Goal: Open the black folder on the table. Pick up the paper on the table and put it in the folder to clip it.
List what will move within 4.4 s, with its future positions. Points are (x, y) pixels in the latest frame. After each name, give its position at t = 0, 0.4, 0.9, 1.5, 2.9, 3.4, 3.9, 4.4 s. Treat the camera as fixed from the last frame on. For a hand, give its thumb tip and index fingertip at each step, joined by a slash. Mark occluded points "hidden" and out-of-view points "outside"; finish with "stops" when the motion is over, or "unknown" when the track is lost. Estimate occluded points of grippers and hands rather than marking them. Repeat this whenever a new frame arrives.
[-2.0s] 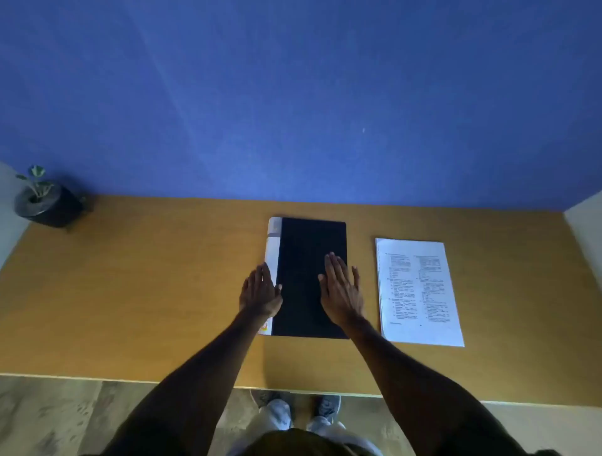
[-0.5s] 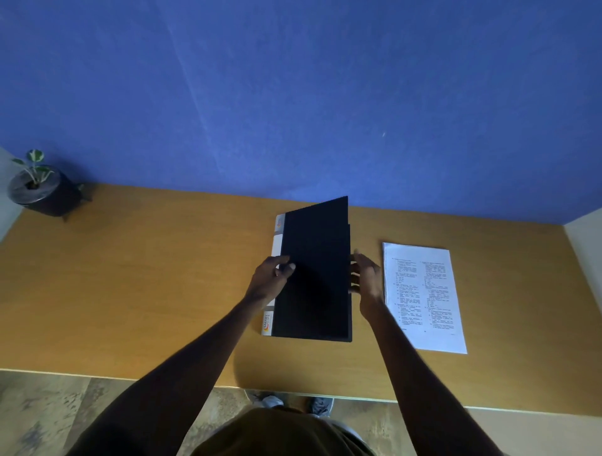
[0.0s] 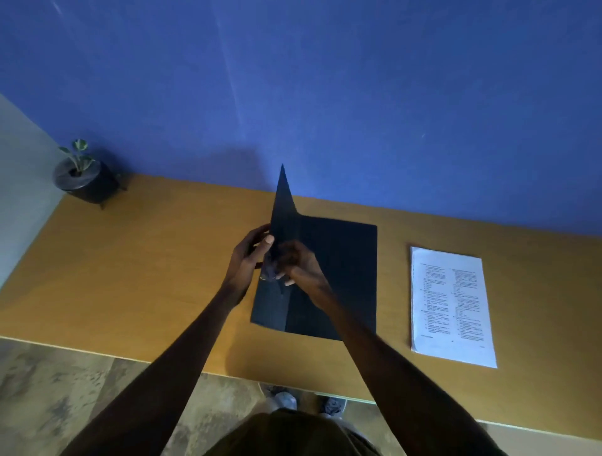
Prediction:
black folder with white spine: (310, 273) (283, 267) (288, 273) stops
left hand: (270, 237)/(272, 225) (208, 239)/(206, 233) (221, 259)/(210, 246) (281, 266)/(267, 240) (301, 274)/(293, 251) (299, 266)/(300, 265) (302, 239)/(303, 240) (298, 254)/(308, 234)
right hand: (285, 270)/(281, 252) (242, 286)/(241, 262) (240, 299)/(241, 271) (318, 282)/(322, 253) (340, 282)/(347, 256) stops

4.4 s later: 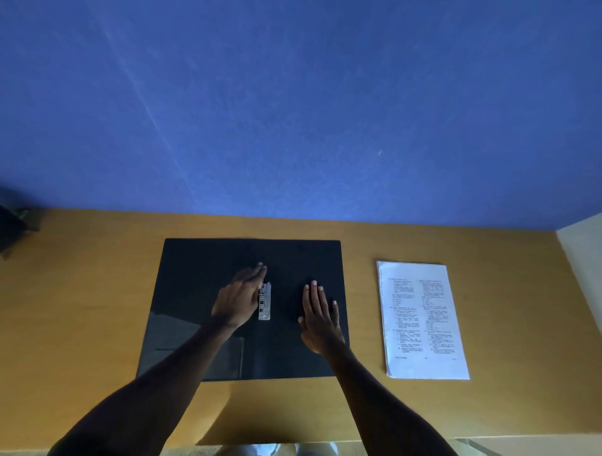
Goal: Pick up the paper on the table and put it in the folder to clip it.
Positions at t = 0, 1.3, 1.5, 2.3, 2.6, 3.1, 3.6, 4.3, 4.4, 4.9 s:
stack of printed white paper: (421, 319) (423, 320) (421, 319) (421, 320) (415, 311) (434, 268) (432, 281) (435, 286) (433, 293) (430, 294)
left hand: (255, 289)/(265, 263) (407, 331)/(397, 312) (407, 332)/(397, 313) (404, 329)/(389, 305) (394, 300)/(383, 290) (410, 271)/(410, 276) (407, 288)/(406, 292) (401, 288)/(380, 251) (402, 284)/(404, 260) (397, 288)/(395, 283)
right hand: (304, 316)/(310, 284) (469, 337)/(469, 322) (464, 333)/(470, 321) (463, 324)/(455, 314) (463, 322)/(455, 308) (473, 290)/(464, 279) (461, 310)/(453, 299) (490, 289)/(465, 276) (484, 291)/(459, 279) (496, 317)/(491, 305)

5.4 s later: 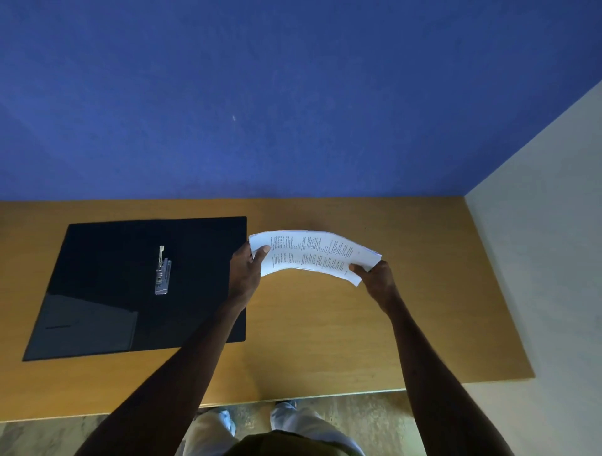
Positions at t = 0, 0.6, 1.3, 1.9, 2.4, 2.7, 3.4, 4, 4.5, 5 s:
stack of printed white paper: (311, 251) (290, 242) (226, 247) (206, 272) (197, 275) stops
left hand: (265, 248)/(267, 242) (241, 224)/(243, 226) (174, 216)/(166, 202) (158, 291)/(168, 285) (150, 294)/(159, 284) (146, 297)/(155, 286) (148, 299)/(157, 284) (149, 304)/(157, 292) stops
right hand: (357, 269)/(357, 258) (341, 233)/(338, 228) (244, 235)/(245, 236) (222, 272)/(225, 269) (213, 277)/(217, 275) (211, 278)/(215, 276) (213, 282)/(235, 269) (229, 283)/(236, 270) (234, 281)/(237, 263) (233, 279)/(237, 258)

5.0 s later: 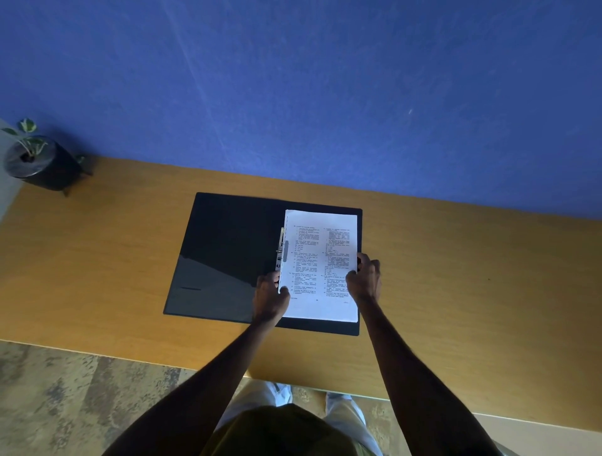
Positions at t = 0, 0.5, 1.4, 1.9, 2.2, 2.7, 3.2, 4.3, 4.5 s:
left hand: (282, 289)/(280, 272) (282, 289)/(280, 270) (304, 328)/(306, 326) (310, 318)/(310, 316) (308, 312)/(309, 313) (306, 307)/(305, 313) (268, 296)/(260, 292) (264, 270)/(265, 255) (265, 256)/(266, 240)
right hand: (361, 276)/(361, 254) (361, 275)/(361, 253) (341, 232)/(335, 214) (331, 225)/(318, 204) (329, 224)/(315, 207) (327, 226)/(315, 207) (369, 266)/(364, 250) (330, 268)/(328, 245) (317, 271)/(316, 246)

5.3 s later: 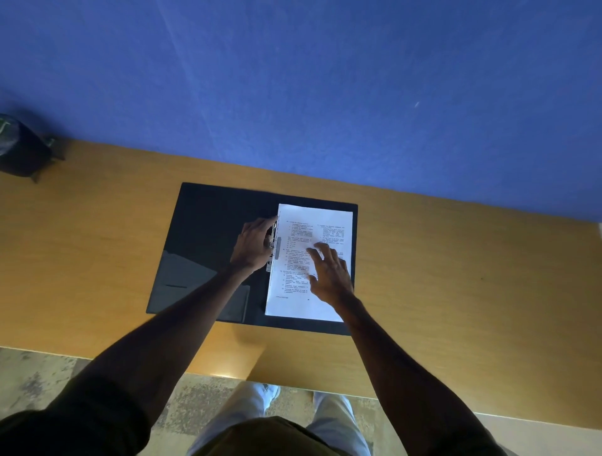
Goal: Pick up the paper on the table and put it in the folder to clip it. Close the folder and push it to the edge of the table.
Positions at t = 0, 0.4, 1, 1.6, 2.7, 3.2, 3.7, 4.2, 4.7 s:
black folder with white spine: (256, 256) (256, 256) (256, 256) (256, 256) (256, 256) (256, 256) (249, 257) (284, 275) (317, 266)
left hand: (264, 238)/(276, 216) (271, 248)/(275, 249) (271, 263)/(256, 234) (273, 264)/(251, 235) (167, 259)/(160, 243) (154, 254)/(154, 242) (145, 240)/(155, 226) (229, 239)/(241, 225) (310, 282)/(313, 251)
right hand: (309, 274)/(310, 246) (307, 274)/(309, 245) (308, 275)/(310, 246) (308, 274)/(310, 247) (226, 271)/(222, 246) (223, 270)/(216, 248) (214, 270)/(216, 244) (251, 235)/(247, 253) (360, 269)/(360, 265)

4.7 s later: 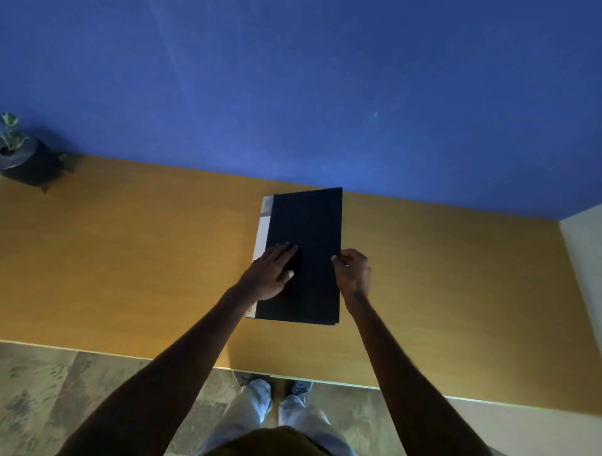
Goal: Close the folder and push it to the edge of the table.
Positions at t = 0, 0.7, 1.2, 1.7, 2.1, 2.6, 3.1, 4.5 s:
black folder with white spine: (299, 259) (298, 259) (298, 259) (299, 262) (303, 266) (270, 261) (188, 246) (154, 220)
left hand: (292, 271)/(294, 244) (282, 280)/(286, 253) (267, 267)/(263, 246) (268, 265)/(265, 258) (274, 271)/(267, 257) (232, 267)/(229, 254) (144, 239)/(140, 227) (111, 214)/(109, 203)
right hand: (336, 257)/(337, 255) (313, 287)/(319, 256) (320, 282)/(331, 254) (320, 287)/(327, 265) (346, 279)/(350, 263) (318, 259)/(317, 250) (228, 245)/(234, 240) (186, 216)/(197, 210)

